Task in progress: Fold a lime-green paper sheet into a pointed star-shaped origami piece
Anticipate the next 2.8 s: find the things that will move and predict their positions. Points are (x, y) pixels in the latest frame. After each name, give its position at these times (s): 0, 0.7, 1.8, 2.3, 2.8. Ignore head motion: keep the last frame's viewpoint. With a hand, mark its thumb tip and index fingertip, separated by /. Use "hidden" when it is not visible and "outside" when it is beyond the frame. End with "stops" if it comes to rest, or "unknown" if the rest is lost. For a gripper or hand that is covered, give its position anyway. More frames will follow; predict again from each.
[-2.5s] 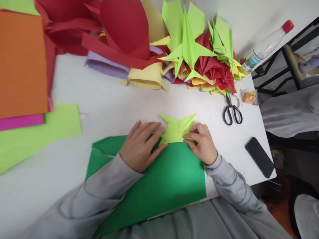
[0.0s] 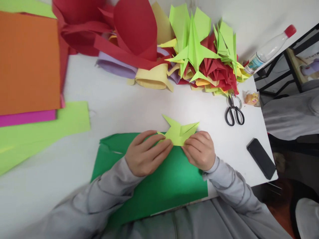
lime-green folded paper star: (179, 133) (186, 130) (181, 134) stops
right hand: (182, 145)/(185, 151) (188, 142)/(190, 148) (180, 147)/(183, 152) stops

